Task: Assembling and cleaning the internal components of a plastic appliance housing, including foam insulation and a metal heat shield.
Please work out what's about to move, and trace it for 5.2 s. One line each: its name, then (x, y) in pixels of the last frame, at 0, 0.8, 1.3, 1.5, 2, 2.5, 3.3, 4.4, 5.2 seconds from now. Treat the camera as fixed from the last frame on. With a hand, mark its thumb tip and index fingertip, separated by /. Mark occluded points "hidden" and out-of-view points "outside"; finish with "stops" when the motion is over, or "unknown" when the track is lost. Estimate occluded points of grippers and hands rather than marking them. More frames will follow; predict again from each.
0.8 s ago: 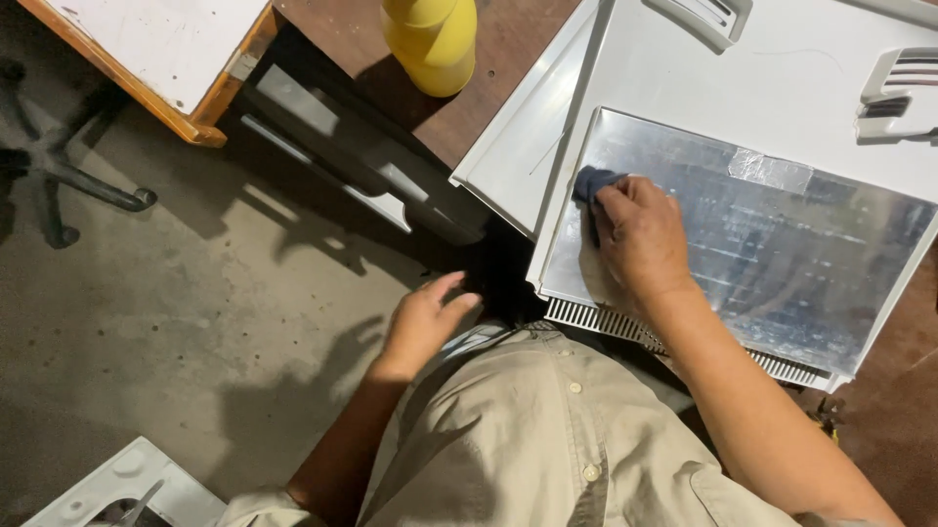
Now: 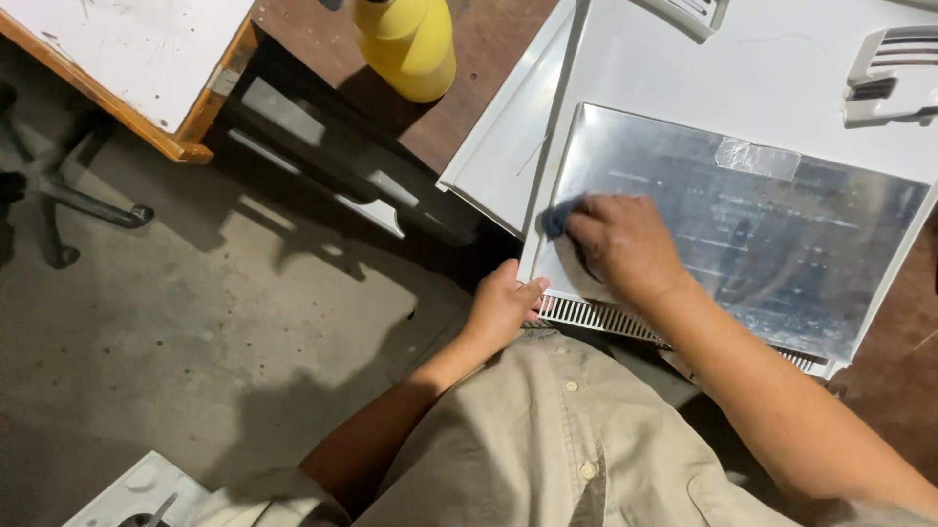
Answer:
dark blue cloth: (558, 220) (853, 210) (834, 266) (767, 271) (769, 262) (897, 249) (875, 226) (850, 297) (871, 294)
shiny metal heat shield: (730, 237) (732, 228) (727, 230) (733, 231) (753, 232) (749, 232) (749, 227) (740, 227) (741, 225)
white vented plastic housing: (755, 124) (772, 132) (769, 134) (768, 135) (787, 142) (778, 138) (778, 132) stops
left hand: (543, 284)/(539, 285) (546, 276)/(530, 283) (540, 276)/(533, 272) (539, 277)/(531, 273) (804, 254)/(798, 191) (774, 199)/(770, 138) (761, 192)/(765, 140) (771, 195)/(772, 140) (772, 194)/(774, 139)
right hand: (580, 231)/(574, 233) (815, 228)/(826, 226) (786, 285)/(806, 265) (744, 296)/(766, 266) (741, 310)/(751, 271) (866, 285)/(884, 251) (834, 265)/(850, 229) (829, 332)/(827, 301) (845, 321)/(842, 301)

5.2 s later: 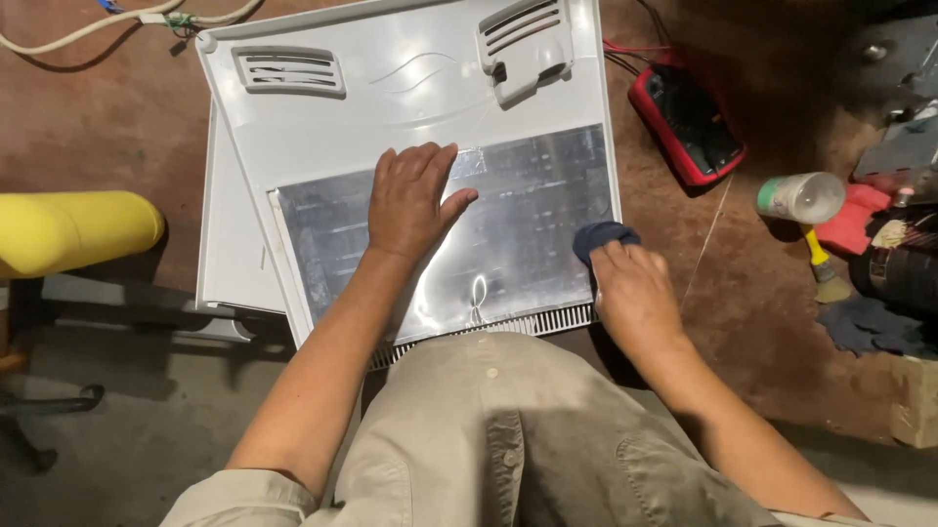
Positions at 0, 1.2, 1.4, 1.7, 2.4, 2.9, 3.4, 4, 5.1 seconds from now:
dark blue cloth: (602, 239) (621, 275) (691, 287) (525, 278) (515, 276) (667, 241) (671, 235) (677, 228) (677, 228)
shiny metal heat shield: (447, 237) (450, 235) (452, 240) (455, 235) (461, 234) (450, 247) (470, 236) (473, 253) (437, 255)
left hand: (473, 194)/(450, 148) (472, 191)/(448, 147) (469, 193)/(448, 149) (471, 192)/(450, 148) (475, 191)/(454, 149) (400, 220)/(376, 184) (337, 300)/(307, 276) (324, 319)/(300, 292) (338, 313)/(312, 287)
right hand: (600, 268)/(590, 251) (610, 309)/(600, 307) (717, 298)/(691, 281) (556, 287)/(541, 269) (541, 306)/(521, 291) (657, 245)/(665, 237) (602, 219)/(622, 197) (619, 222)/(630, 227) (592, 194)/(601, 162)

